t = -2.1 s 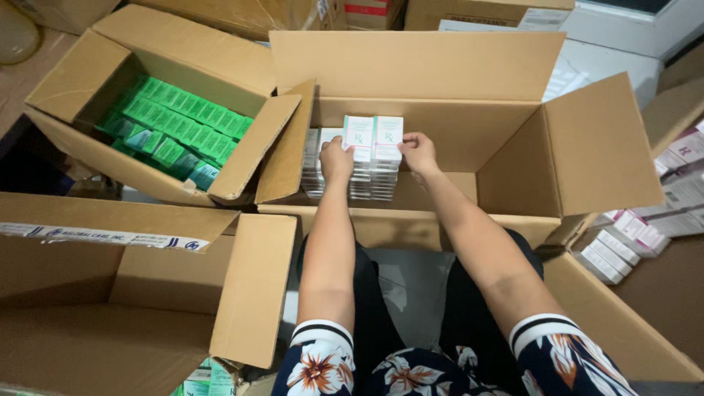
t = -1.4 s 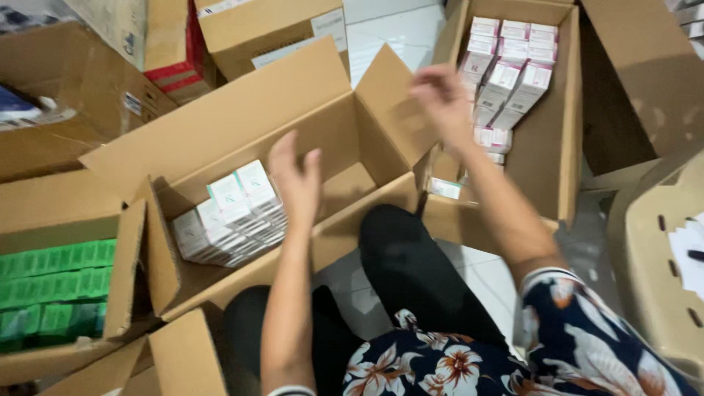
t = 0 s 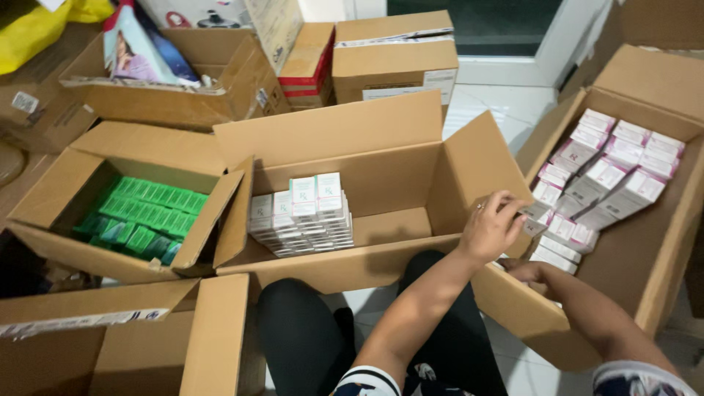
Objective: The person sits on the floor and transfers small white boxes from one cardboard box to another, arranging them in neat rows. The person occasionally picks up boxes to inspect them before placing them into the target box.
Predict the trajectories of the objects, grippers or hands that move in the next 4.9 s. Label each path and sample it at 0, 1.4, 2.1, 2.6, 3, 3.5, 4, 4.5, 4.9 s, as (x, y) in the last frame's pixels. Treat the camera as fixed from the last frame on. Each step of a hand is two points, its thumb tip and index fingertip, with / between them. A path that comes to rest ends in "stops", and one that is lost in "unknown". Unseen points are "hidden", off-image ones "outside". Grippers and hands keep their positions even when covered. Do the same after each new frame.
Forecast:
white Rx medicine box: hidden (341, 150) (335, 151) (336, 158) (329, 156) (333, 168) (319, 162) (305, 185) (310, 181)
white Rx medicine box: hidden (363, 138) (376, 129) (350, 145) (345, 145) (350, 163) (345, 156) (342, 182) (336, 178)
left hand: (524, 219)/(525, 205) (338, 163)/(349, 150) (326, 164)/(337, 151) (326, 165)/(339, 155) (327, 164)/(324, 151) (323, 168)/(318, 154) (320, 167)/(314, 161) (315, 192)/(282, 186) (312, 202)/(291, 182)
right hand: (494, 275)/(498, 269) (385, 140)/(365, 131) (394, 133)/(374, 126) (362, 157)/(355, 147) (362, 157)/(353, 146) (362, 164)/(352, 151) (360, 166)/(358, 153) (338, 196)/(358, 176) (340, 202)/(351, 174)

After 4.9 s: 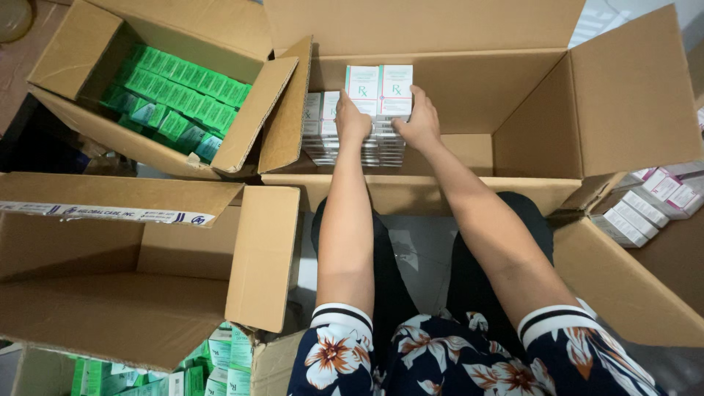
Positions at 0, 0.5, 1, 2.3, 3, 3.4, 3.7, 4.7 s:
white Rx medicine box: (363, 90) (382, 97) (364, 95) stops
white Rx medicine box: hidden hidden hidden (601, 208) (515, 25) (427, 88) (417, 94) (378, 85)
white Rx medicine box: hidden hidden hidden (633, 231) outside (472, 41) (423, 65) (446, 67)
left hand: (362, 116)/(340, 88) (387, 120)/(364, 76) (576, 133)/(585, 76) (583, 132)/(588, 100) (478, 52)/(464, 21) (417, 84)/(396, 81) (411, 96)/(395, 88) (353, 87)/(371, 74)
right hand: (395, 122)/(415, 86) (461, 98)/(493, 52) (666, 171)/(660, 177) (582, 212)/(594, 183) (518, 41)/(525, 4) (431, 95)/(431, 68) (427, 86)/(430, 70) (469, 61)/(463, 49)

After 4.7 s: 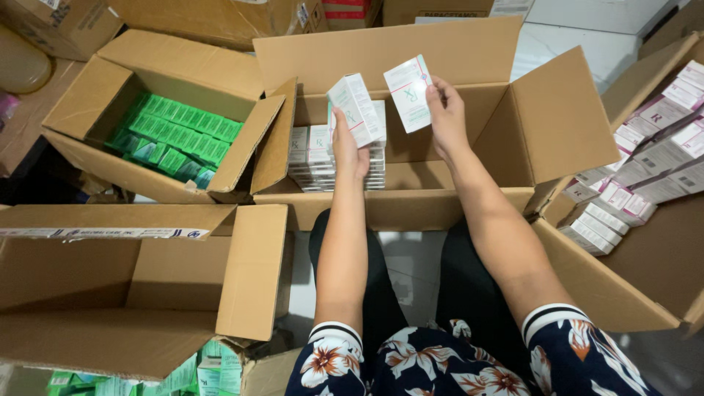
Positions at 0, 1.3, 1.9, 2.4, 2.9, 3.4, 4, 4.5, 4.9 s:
white Rx medicine box: (355, 110) (364, 110) (407, 130) (410, 136) (369, 124) (303, 142) (298, 136) stops
white Rx medicine box: (411, 93) (434, 104) (429, 136) (430, 136) (386, 119) (377, 117) (361, 122) (349, 130) (302, 131)
left hand: (333, 112)/(350, 102) (344, 107)/(375, 99) (392, 118)/(417, 122) (393, 121)/(420, 125) (352, 119)/(364, 115) (292, 135)/(303, 133) (315, 146)/(312, 149) (313, 127)/(312, 132) (299, 130)/(285, 131)
right hand: (430, 88)/(425, 79) (467, 80)/(455, 72) (445, 100)/(434, 106) (446, 104)/(433, 107) (386, 132)/(387, 113) (405, 103)/(389, 110) (390, 109)/(377, 126) (368, 124)/(366, 122) (356, 139)/(358, 124)

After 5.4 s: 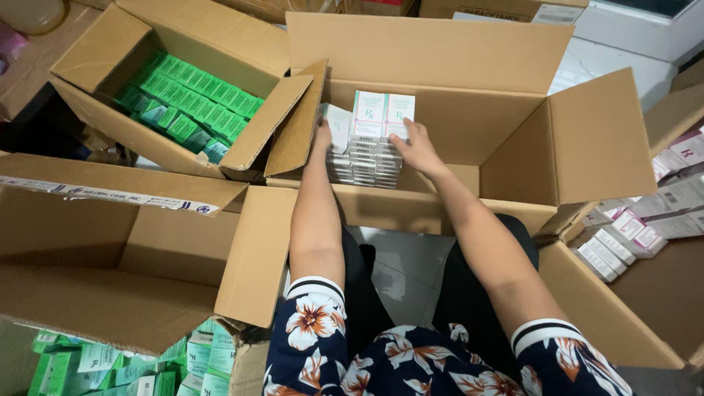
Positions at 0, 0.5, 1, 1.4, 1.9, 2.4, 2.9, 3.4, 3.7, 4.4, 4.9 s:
white Rx medicine box: (337, 128) (336, 132) (339, 139) (356, 127) stops
white Rx medicine box: hidden hidden hidden hidden hidden (569, 249) (569, 249) (533, 246) (536, 250) hidden hidden
left hand: (326, 106)/(314, 106) (327, 134)/(320, 119) (324, 142)/(317, 136) (317, 147)/(312, 134) (332, 169)/(330, 166) (414, 172)/(409, 175) (613, 178)/(624, 167) (649, 201)/(664, 180) (650, 199)/(665, 176) (631, 199)/(633, 181) (622, 197)/(626, 183)
right hand: (393, 137)/(407, 120) (390, 144)/(405, 123) (387, 152)/(403, 130) (388, 151)/(403, 128) (388, 152)/(401, 129) (452, 119)/(462, 88) (603, 249)/(592, 251) (523, 260)/(541, 242) (530, 260)/(540, 245) (521, 269)/(519, 244) (532, 262)/(528, 246)

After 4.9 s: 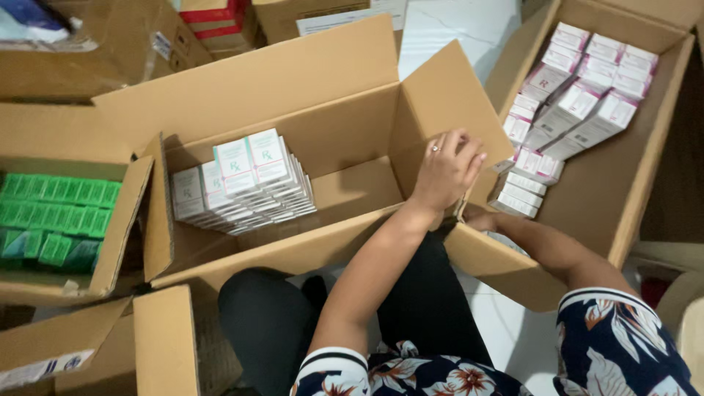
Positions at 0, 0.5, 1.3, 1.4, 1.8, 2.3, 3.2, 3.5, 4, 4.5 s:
white Rx medicine box: hidden (575, 125) (297, 155) (297, 155) (289, 155) (276, 149) (323, 159) (323, 161) (300, 149) (283, 150)
white Rx medicine box: hidden (550, 112) (289, 134) (292, 131) (299, 134) (322, 123) (334, 142) (328, 142) (314, 141) (315, 129)
left hand: (482, 158)/(480, 144) (454, 146)/(451, 132) (287, 147)/(279, 132) (288, 147)/(283, 133) (272, 148)/(282, 130) (252, 147)/(275, 123) (316, 144)/(314, 125) (327, 160)/(310, 128) (277, 144)/(306, 128) (268, 143)/(261, 133)
right hand: (459, 225)/(452, 210) (578, 120)/(577, 94) (344, 145)/(316, 123) (338, 135)/(320, 123) (330, 141)/(323, 129) (347, 136)/(355, 102) (354, 125)/(348, 108) (364, 130)/(347, 110) (350, 138)/(330, 122) (342, 133)/(342, 114)

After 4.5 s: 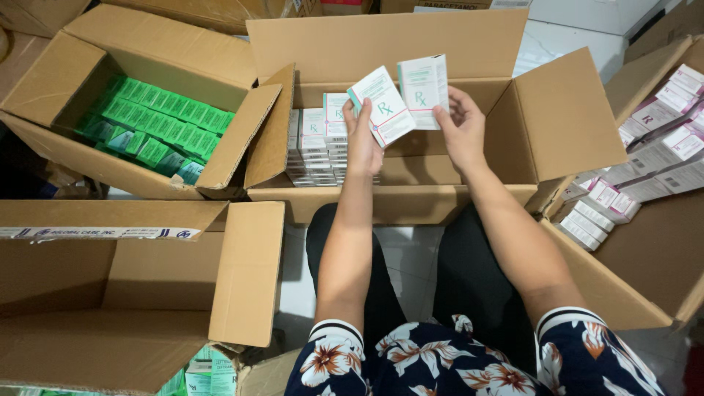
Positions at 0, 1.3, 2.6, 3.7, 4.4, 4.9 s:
white Rx medicine box: (381, 107) (306, 120) hidden (297, 98) stops
white Rx medicine box: (424, 92) (412, 110) (316, 110) (323, 97) stops
left hand: (365, 98)/(358, 88) (289, 103)/(298, 102) (330, 127)/(313, 99) (467, 105)/(463, 76) (493, 103)/(490, 79) (444, 104)/(437, 80)
right hand: (437, 107)/(442, 89) (434, 110)/(428, 104) (376, 108)/(391, 85) (589, 189)/(579, 189) (523, 246)/(513, 234) (540, 253)/(527, 241)

